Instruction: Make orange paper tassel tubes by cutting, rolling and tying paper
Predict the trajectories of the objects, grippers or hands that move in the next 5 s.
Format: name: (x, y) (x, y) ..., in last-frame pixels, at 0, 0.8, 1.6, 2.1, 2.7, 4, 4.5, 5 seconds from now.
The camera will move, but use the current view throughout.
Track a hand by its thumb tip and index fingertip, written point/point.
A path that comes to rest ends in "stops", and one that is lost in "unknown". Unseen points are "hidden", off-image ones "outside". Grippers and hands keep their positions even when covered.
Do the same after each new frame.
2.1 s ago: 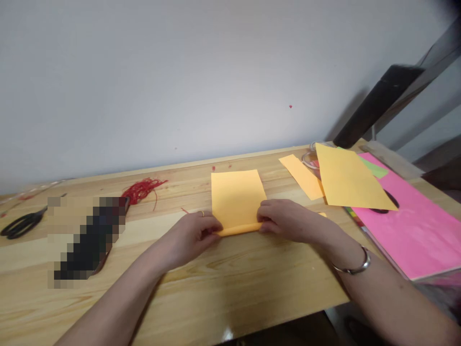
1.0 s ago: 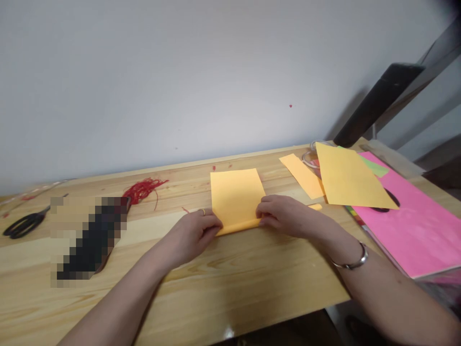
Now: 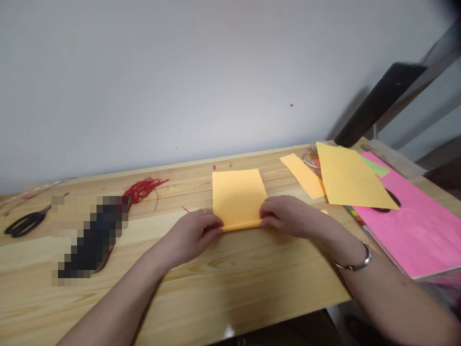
thin orange rod: (324, 211) (324, 212) (318, 211) (323, 214) (320, 211) (318, 210) (317, 207) (316, 206)
right hand: (264, 220)/(266, 222) (263, 219)/(266, 221) (261, 224)/(254, 223) (258, 212)/(267, 221) (261, 220)/(259, 221) (260, 226)/(257, 221) (266, 226)/(262, 219) (266, 223)/(264, 220)

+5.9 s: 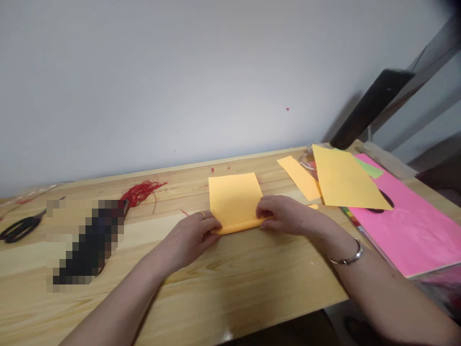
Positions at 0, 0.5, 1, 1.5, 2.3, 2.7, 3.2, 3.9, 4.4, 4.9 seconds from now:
single red string: (184, 212) (184, 212) (184, 212) (184, 212) (184, 212) (182, 212) (185, 231) (172, 227) stops
left hand: (215, 232)/(221, 233) (216, 234)/(223, 235) (217, 234)/(224, 238) (218, 235)/(223, 238) (217, 229)/(222, 232) (217, 224)/(221, 230) (185, 209)/(182, 214) (222, 230)/(228, 228) (223, 229)/(228, 227) (222, 226)/(228, 227)

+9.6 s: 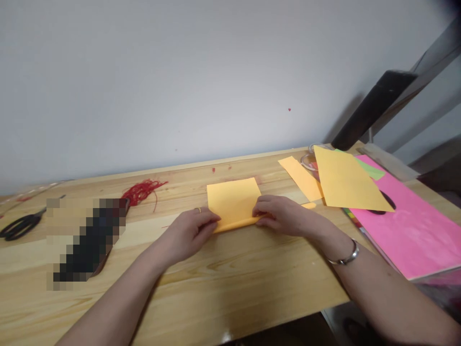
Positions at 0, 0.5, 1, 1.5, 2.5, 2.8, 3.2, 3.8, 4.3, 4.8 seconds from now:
left hand: (217, 222)/(222, 223) (216, 227)/(221, 229) (219, 225)/(220, 230) (218, 222)/(218, 228) (226, 225)/(232, 220) (225, 225)/(232, 219) (223, 227)/(232, 221) (223, 231)/(226, 223) (223, 232)/(226, 228) (223, 232)/(228, 228)
right hand: (261, 221)/(256, 219) (260, 220)/(257, 219) (259, 219)/(256, 218) (259, 216)/(255, 215) (260, 219)/(253, 211) (260, 216)/(255, 214) (259, 220)/(256, 219) (259, 220)/(256, 220) (257, 228)/(245, 204) (262, 226)/(250, 208)

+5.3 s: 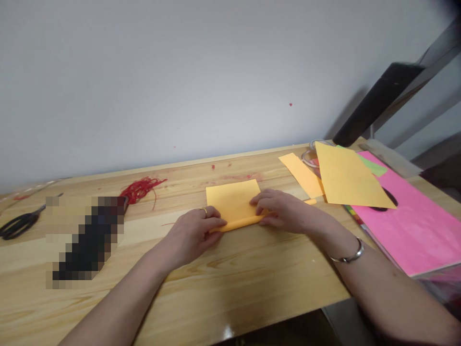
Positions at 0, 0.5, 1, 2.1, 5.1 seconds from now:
thin orange rod: (309, 201) (307, 200) (307, 200) (307, 199) (290, 205)
left hand: (219, 230)/(228, 226) (218, 229)/(224, 226) (219, 227)/(224, 227) (217, 222)/(222, 223) (445, 343)/(399, 318)
right hand: (262, 219)/(260, 219) (262, 216)/(254, 213) (261, 217)/(260, 217) (260, 211)/(256, 213) (240, 221)/(237, 228)

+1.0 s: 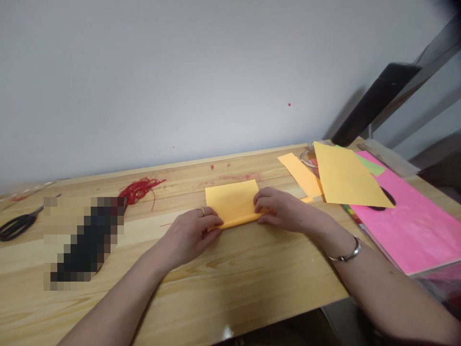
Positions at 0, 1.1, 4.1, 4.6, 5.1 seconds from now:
thin orange rod: (306, 200) (306, 198) (290, 204) (287, 202) (290, 206)
left hand: (218, 228)/(223, 227) (216, 222)/(222, 223) (443, 341)/(397, 316) (318, 295)/(321, 261) (286, 292)/(300, 272)
right hand: (260, 217)/(259, 216) (259, 211)/(256, 213) (240, 221)/(237, 228) (230, 214)/(228, 219) (229, 227)/(226, 227)

